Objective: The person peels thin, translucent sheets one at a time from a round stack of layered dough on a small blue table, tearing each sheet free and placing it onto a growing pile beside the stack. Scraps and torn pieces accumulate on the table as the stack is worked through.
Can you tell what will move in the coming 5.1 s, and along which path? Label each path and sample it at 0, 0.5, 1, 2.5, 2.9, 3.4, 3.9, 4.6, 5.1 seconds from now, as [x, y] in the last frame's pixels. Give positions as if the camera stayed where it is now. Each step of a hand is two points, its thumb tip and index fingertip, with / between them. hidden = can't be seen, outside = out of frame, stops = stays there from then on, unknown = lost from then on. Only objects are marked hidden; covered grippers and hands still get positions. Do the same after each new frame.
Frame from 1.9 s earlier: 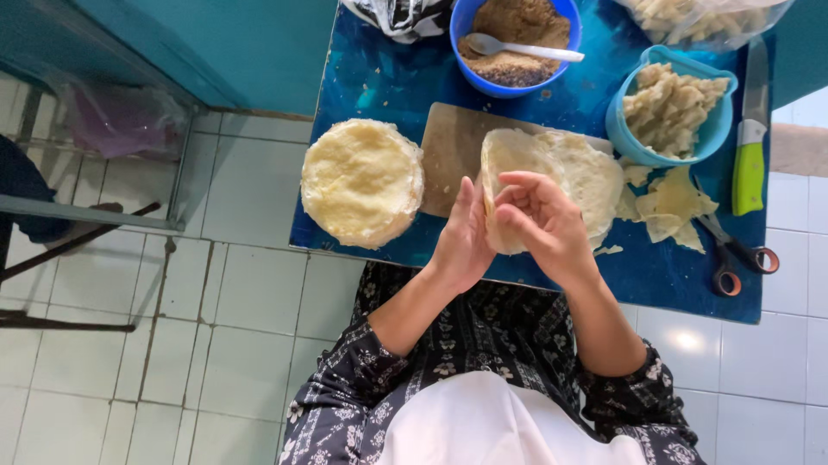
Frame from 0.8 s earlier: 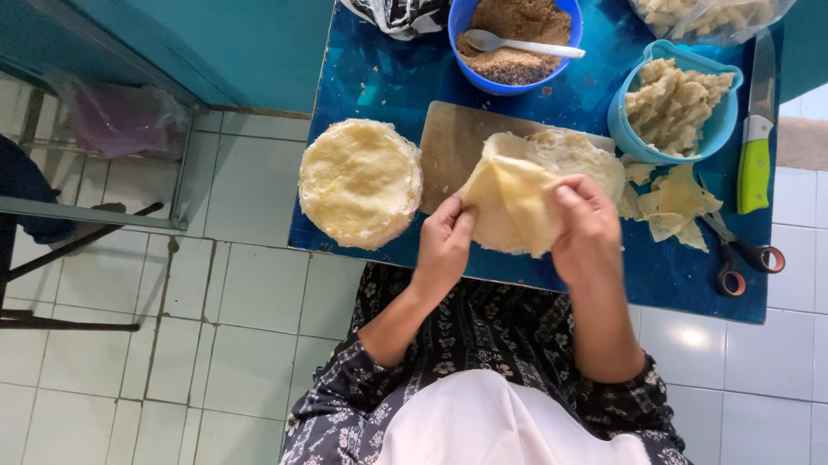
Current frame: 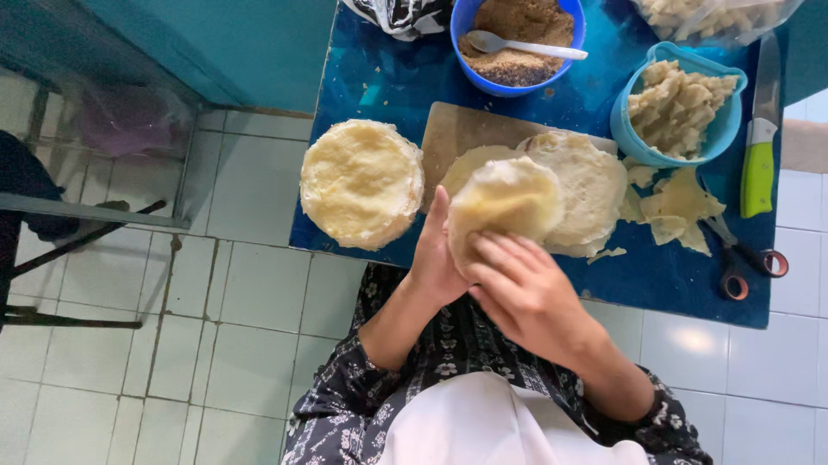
thin round dough sheet: [505, 207] [502, 249] [562, 241] [535, 240] [537, 218] [531, 214] [539, 217] [525, 232] [525, 236]
left hand: [438, 188]/[500, 179] [477, 228]/[505, 216] [491, 241]/[489, 196] [486, 232]/[496, 216] [529, 272]/[523, 214] [536, 282]/[513, 216] [523, 255]/[519, 240] [515, 246]/[520, 238] [505, 238]/[509, 236]
right hand: [487, 292]/[482, 272] [576, 212]/[549, 202] [596, 216]/[593, 213] [591, 244]/[591, 230] [565, 216]/[563, 194] [539, 233]/[548, 219] [536, 246]/[558, 221] [534, 246]/[546, 225] [542, 244]/[536, 229]

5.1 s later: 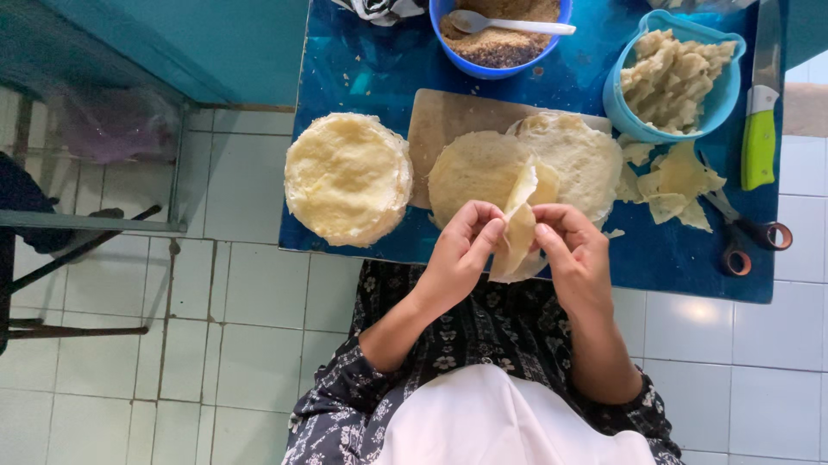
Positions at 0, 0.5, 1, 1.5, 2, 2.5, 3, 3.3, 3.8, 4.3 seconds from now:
thin round dough sheet: [519, 222] [520, 209] [532, 221] [625, 217] [795, 240] [488, 228] [367, 167] [364, 170] [344, 173] [344, 173]
thin round dough sheet: hidden [497, 218] [486, 205] [489, 210] [506, 162] [502, 178] [502, 178] [502, 178] [506, 166] [495, 219]
left hand: [499, 225]/[503, 223] [481, 213]/[487, 197] [449, 191]/[480, 181] [427, 190]/[462, 172] [505, 173]/[514, 141] [446, 229]/[450, 201] [320, 128]/[313, 108] [320, 137]/[305, 111] [423, 218]/[415, 197] [476, 199]/[494, 186]
right hand: [538, 229]/[531, 213] [533, 228]/[538, 220] [587, 210]/[576, 200] [718, 216]/[699, 201] outside [531, 209]/[526, 188] [379, 115]/[378, 113] [400, 123]/[394, 108] [520, 203]/[528, 188] [536, 218]/[527, 192]

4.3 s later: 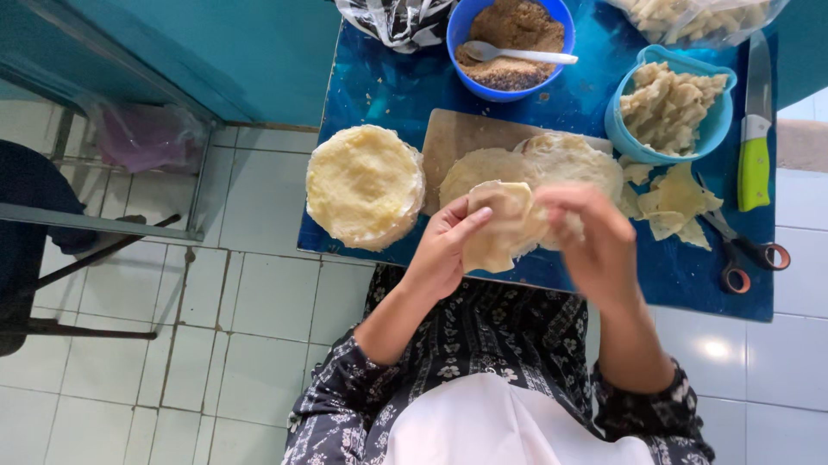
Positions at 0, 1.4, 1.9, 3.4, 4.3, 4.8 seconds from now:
thin round dough sheet: [502, 226] [360, 186] [357, 186] [350, 186] [353, 188] [357, 187]
left hand: [485, 212]/[502, 201] [334, 154]/[325, 146] [352, 163]/[352, 154] [364, 201]/[351, 202] [358, 185]/[351, 182] [359, 177]/[355, 172]
right hand: [541, 230]/[533, 205] [408, 148]/[413, 130] [381, 216]/[382, 208] [372, 216]/[376, 184] [383, 179]/[377, 173] [385, 173]/[380, 169]

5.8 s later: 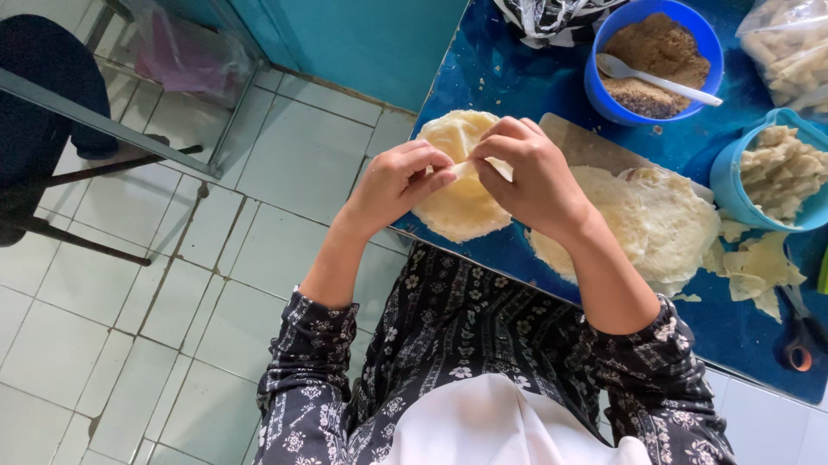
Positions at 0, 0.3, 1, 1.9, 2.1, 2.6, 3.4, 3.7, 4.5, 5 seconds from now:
thin round dough sheet: [589, 220] [589, 220] [589, 220] [589, 220] [589, 220] [589, 220] [589, 220] [589, 220] [614, 228] [600, 225]
left hand: [456, 175]/[447, 169] [457, 179]/[448, 168] [433, 201]/[444, 193] [438, 196]/[424, 196] [447, 154]/[436, 113] [486, 179]/[447, 116] [493, 198]/[473, 130] [531, 242]/[531, 230] [560, 235]/[568, 227] [564, 250]/[569, 240]
right hand: [475, 165]/[476, 159] [482, 157]/[470, 149] [510, 207]/[500, 195] [541, 174]/[535, 165] [519, 140]/[519, 133] [490, 132]/[498, 125] [546, 244]/[559, 232] [553, 255]/[564, 253] [585, 253]/[607, 239] [602, 252]/[604, 248]

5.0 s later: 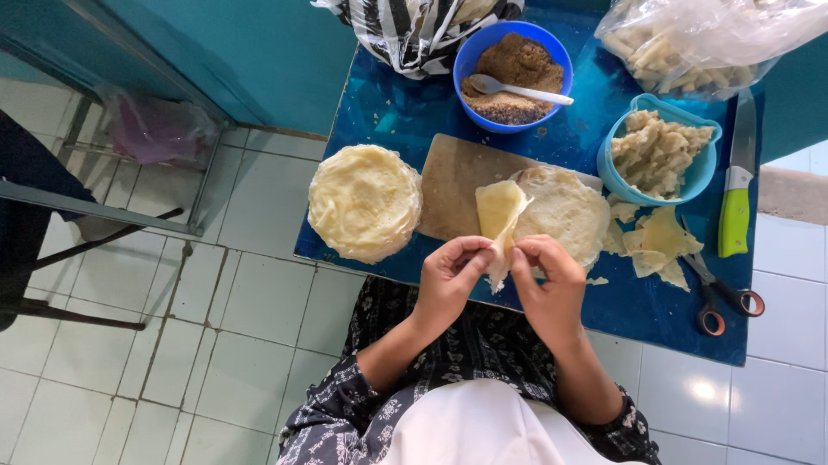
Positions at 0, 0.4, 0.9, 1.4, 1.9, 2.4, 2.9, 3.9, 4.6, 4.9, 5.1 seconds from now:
thin round dough sheet: [499, 226] [503, 233] [489, 230] [508, 222] [490, 230] [459, 256] [365, 182] [366, 203] stops
thin round dough sheet: [505, 226] [510, 224] [543, 225] [707, 233] [502, 263] [485, 275] [485, 275] [489, 230] [504, 268] [493, 259] [511, 249]
left hand: [487, 254]/[491, 244] [488, 237]/[502, 224] [436, 222]/[460, 217] [484, 216]/[494, 204] [481, 221]/[506, 203] [460, 248]/[462, 227] [326, 194]/[326, 181] [451, 260]/[452, 246] [482, 262]/[488, 248] [474, 245]/[477, 232] [480, 257]/[476, 230]
right hand: [515, 251]/[516, 247] [515, 249]/[511, 247] [600, 234]/[582, 226] [774, 239]/[751, 219] [497, 290]/[489, 264] [482, 257]/[477, 220] [414, 179]/[401, 171] [483, 258]/[492, 254] [510, 266]/[502, 264] [492, 282]/[500, 272] [520, 262]/[527, 260]

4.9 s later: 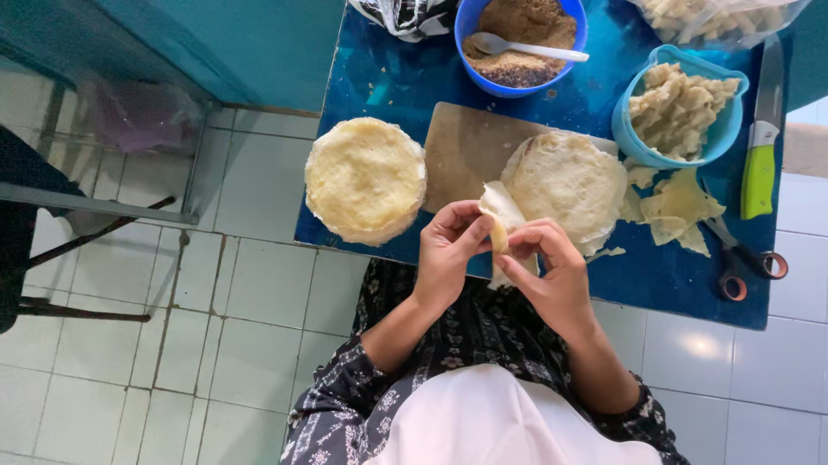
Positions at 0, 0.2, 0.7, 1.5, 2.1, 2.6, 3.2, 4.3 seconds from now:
thin round dough sheet: [505, 232] [524, 221] [498, 224] [501, 228] [505, 228] [504, 232] [510, 244] [511, 245]
left hand: [481, 218]/[484, 205] [489, 231]/[483, 203] [490, 254]/[498, 235] [494, 269]/[493, 252] [502, 268]/[503, 250] [493, 267]/[494, 257] [499, 254]/[502, 240] [499, 262]/[503, 240]
right hand: [503, 256]/[510, 246] [531, 234]/[538, 232] [513, 262]/[518, 245] [527, 262]/[527, 251] [531, 250]/[534, 241] [532, 254]/[536, 249] [542, 247]/[544, 236] [533, 247]/[539, 233]

